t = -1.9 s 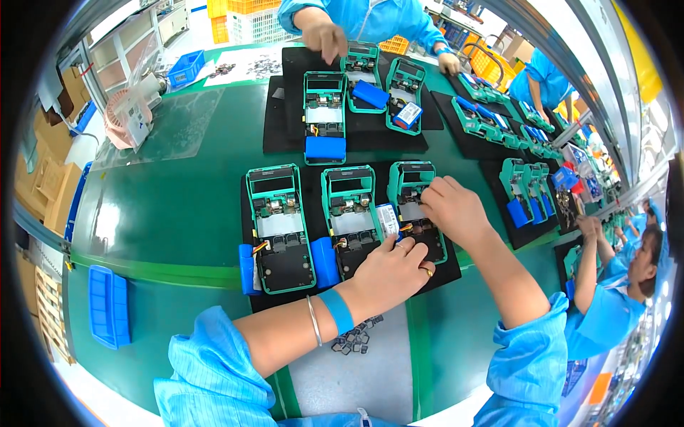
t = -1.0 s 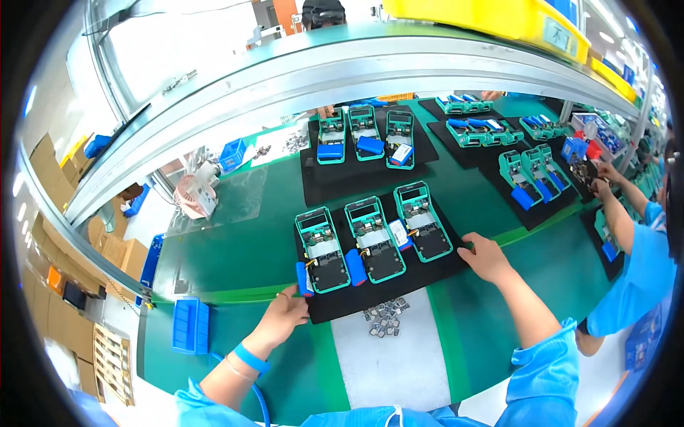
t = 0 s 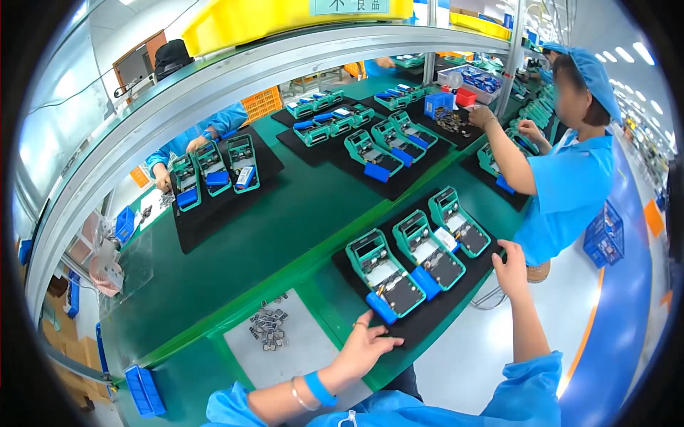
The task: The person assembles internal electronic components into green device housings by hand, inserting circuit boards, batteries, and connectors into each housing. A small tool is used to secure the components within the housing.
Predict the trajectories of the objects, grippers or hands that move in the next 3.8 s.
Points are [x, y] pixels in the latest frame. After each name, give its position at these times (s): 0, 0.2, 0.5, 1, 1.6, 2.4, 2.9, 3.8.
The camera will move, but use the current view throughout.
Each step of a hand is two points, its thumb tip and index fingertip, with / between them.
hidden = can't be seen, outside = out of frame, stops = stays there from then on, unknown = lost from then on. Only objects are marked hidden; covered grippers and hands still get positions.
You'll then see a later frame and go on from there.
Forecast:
black foam tray: [419, 272] [429, 252] [450, 246] stops
green device housing: [385, 274] [401, 251] [413, 253] stops
green device housing: [429, 250] [437, 230] [451, 233] stops
green device housing: [460, 222] [463, 204] [476, 210] stops
black foam tray: [222, 178] [222, 178] [222, 178] [222, 178] [215, 206] [237, 261] [244, 277] [250, 283]
green device housing: [186, 183] [186, 183] [186, 183] [186, 183] [186, 183] [173, 273] [183, 290] [191, 297]
green device housing: [213, 169] [213, 169] [213, 169] [213, 169] [213, 169] [212, 251] [220, 270] [225, 279]
green device housing: [243, 163] [243, 163] [243, 163] [243, 163] [243, 163] [263, 243] [269, 264] [267, 275]
black foam tray: hidden hidden hidden hidden hidden [233, 273] [241, 288] [236, 304]
blue battery pack: [187, 197] [187, 197] [187, 197] [187, 197] [187, 197] [184, 296] [197, 315] [200, 322]
blue battery pack: [218, 178] [218, 178] [218, 178] [218, 178] [218, 178] [229, 268] [241, 288] [245, 297]
blue battery pack: [245, 177] [245, 177] [245, 177] [245, 177] [245, 177] [275, 267] [286, 287] [288, 297]
left hand: [393, 340]/[373, 310] [409, 313]/[390, 287] [331, 319]/[336, 299] [167, 256]/[167, 254] [171, 242]/[169, 237] [190, 343]/[186, 327] [208, 361]/[199, 345] [199, 361]/[196, 346]
right hand: [495, 256]/[499, 244] [470, 260]/[472, 241] [387, 277]/[378, 260] [259, 191]/[275, 172] [249, 180]/[267, 174] [298, 257]/[311, 240] [330, 280]/[336, 266] [273, 368]/[276, 364]

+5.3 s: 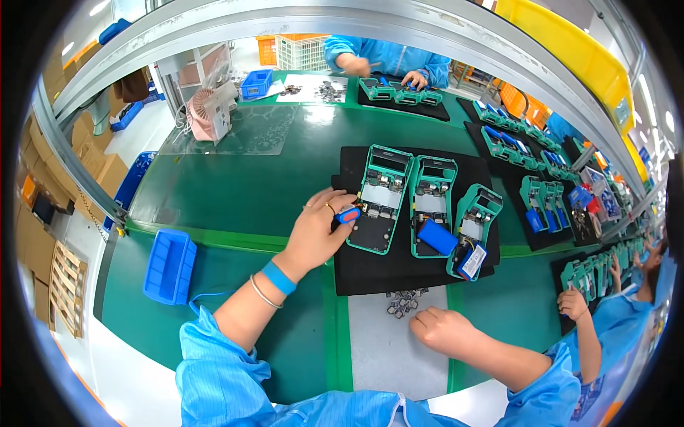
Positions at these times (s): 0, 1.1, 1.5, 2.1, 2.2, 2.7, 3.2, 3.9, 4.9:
green device housing: [433, 206] [433, 206] [433, 206] [433, 206] [433, 206] [426, 203] [441, 198] [450, 187] [447, 199]
green device housing: [473, 231] [473, 231] [473, 231] [473, 231] [473, 231] [473, 231] [474, 219] [482, 181] [475, 189]
blue battery pack: [347, 216] [345, 212] [339, 209] [339, 209] [339, 209] [342, 202] stops
blue battery pack: [437, 237] [437, 237] [437, 237] [437, 237] [437, 237] [428, 236] [445, 235] [454, 221] [432, 219]
blue battery pack: [472, 262] [472, 262] [472, 262] [472, 262] [472, 262] [472, 257] [471, 252] [484, 208] [483, 216]
left hand: [355, 227]/[357, 196] [353, 212]/[345, 186] [378, 251]/[381, 225] [380, 256]/[382, 231] [379, 257]/[382, 232] [386, 251]/[392, 223] [441, 248]/[464, 214] [477, 234]/[470, 203] [451, 226]/[462, 199]
right hand: [428, 332]/[426, 329] [393, 203]/[394, 204] [390, 207]/[389, 204] [387, 206]/[385, 204] [386, 203]/[385, 200] [414, 222]/[419, 208] [464, 270]/[473, 231] [488, 226]/[496, 184] [464, 270]/[471, 256]

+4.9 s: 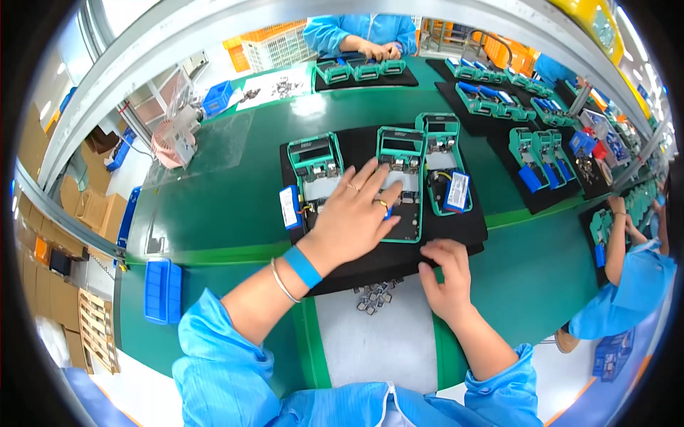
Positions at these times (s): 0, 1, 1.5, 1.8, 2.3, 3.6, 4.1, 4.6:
green device housing: [400, 184] [386, 175] stops
blue battery pack: [383, 210] [354, 188] stops
left hand: [393, 220]/[401, 186] [393, 239]/[400, 203] [387, 240]/[390, 203] [387, 238]/[390, 201] [384, 238]/[386, 202] [389, 240]/[392, 206] stops
right hand: [420, 268]/[422, 253] [400, 306]/[397, 300] [405, 239]/[396, 230] [397, 182]/[393, 179] [396, 183]/[394, 180] [380, 293]/[376, 287] [390, 302]/[384, 297] [404, 301]/[399, 295]

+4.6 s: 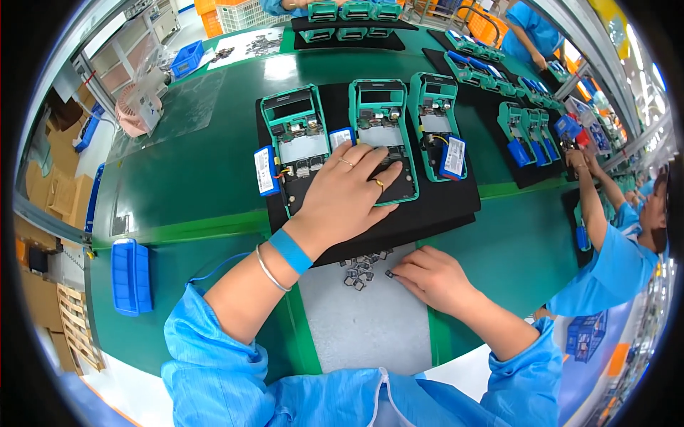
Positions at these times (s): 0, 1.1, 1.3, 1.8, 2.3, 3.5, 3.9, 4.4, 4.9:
green device housing: [436, 126] [436, 126] [436, 126] [436, 126] [436, 126] [436, 126] [443, 124] [454, 121] [469, 125]
blue battery pack: [342, 141] [342, 141] [342, 141] [342, 141] [342, 141] [342, 141] [342, 141] [342, 141] [353, 150]
blue battery pack: [453, 157] [453, 157] [457, 155] [433, 160] hidden hidden hidden [467, 155] [452, 159]
left hand: [388, 206]/[397, 167] [462, 187]/[484, 143] [462, 180]/[486, 149] [450, 177]/[446, 137] [445, 179]/[450, 149] [440, 174]/[445, 149] [447, 187]/[458, 127] [449, 225]/[464, 170] [275, 206]/[279, 191]
right hand: [403, 279]/[398, 272] [425, 282]/[426, 278] [429, 281]/[430, 277] [482, 146]/[484, 138] [461, 129]/[463, 123] [462, 116]/[465, 112] [470, 130]/[476, 115] [490, 135]/[488, 121] [501, 148]/[493, 155]

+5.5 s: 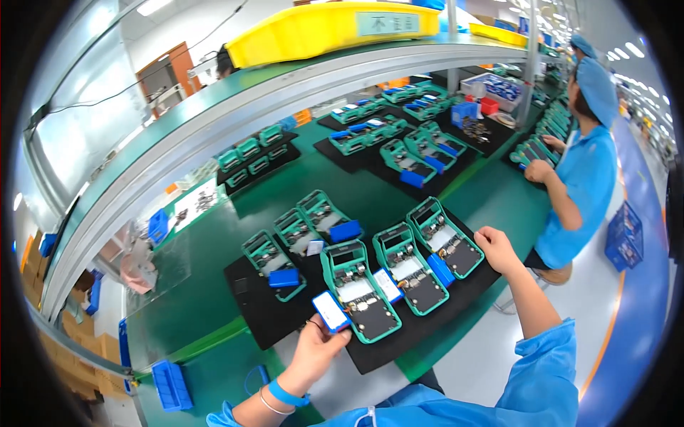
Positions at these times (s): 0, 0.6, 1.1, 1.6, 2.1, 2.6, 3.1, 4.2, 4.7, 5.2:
black foam tray: [408, 288] [474, 260] [476, 254] [393, 282] stops
green device housing: [360, 291] [452, 269] [458, 257] [384, 279] stops
green device housing: [410, 269] [484, 241] [482, 233] [395, 267] [395, 267] [395, 267] hidden hidden hidden hidden
green device housing: [445, 237] [506, 213] [497, 215] [390, 262] [390, 262] hidden hidden hidden hidden hidden
blue battery pack: [331, 312] [430, 294] [449, 278] [404, 300] hidden hidden hidden hidden hidden hidden
blue battery pack: [387, 286] [469, 261] [475, 249] [427, 286] hidden hidden hidden hidden hidden hidden
blue battery pack: [440, 270] [508, 239] [502, 233] [447, 278] hidden hidden hidden hidden hidden hidden
blue battery pack: [283, 278] [283, 278] [283, 278] [283, 278] [288, 289] [282, 295] [254, 291] [232, 305] stops
left hand: [350, 332]/[343, 319] [445, 309]/[438, 299] [468, 307]/[452, 289] [289, 317]/[284, 302] [291, 302]/[278, 284] [283, 296]/[271, 284] [234, 284]/[234, 278] [266, 322]/[261, 304] stops
right hand: [475, 235]/[476, 239] [520, 235]/[524, 237] [509, 255]/[507, 247] [335, 338]/[325, 333] [317, 338]/[321, 334] [325, 342]/[314, 338] [322, 344]/[314, 340] [261, 288]/[257, 288] stops

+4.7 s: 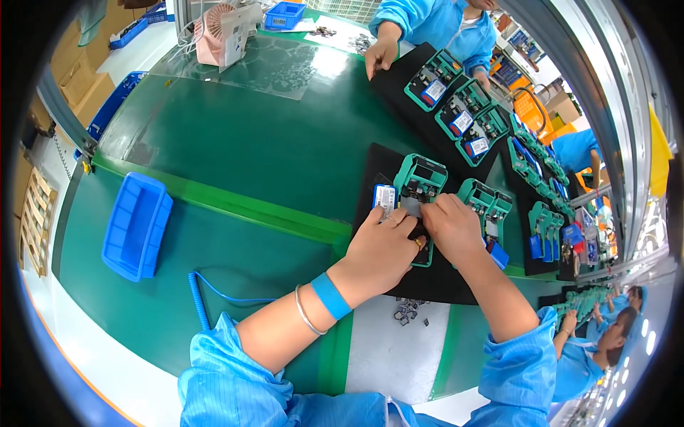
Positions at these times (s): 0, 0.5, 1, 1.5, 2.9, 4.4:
green device housing: [473, 208] [473, 208] [473, 208] [473, 208] [473, 208] [464, 220]
blue battery pack: [475, 236] [475, 236] [475, 236] [475, 236] [475, 236] [440, 225]
right hand: [430, 217]/[432, 218] [428, 216]/[429, 216] [426, 219]/[427, 216] [428, 208]/[428, 204] [492, 306]/[497, 302] [456, 342]/[458, 339]

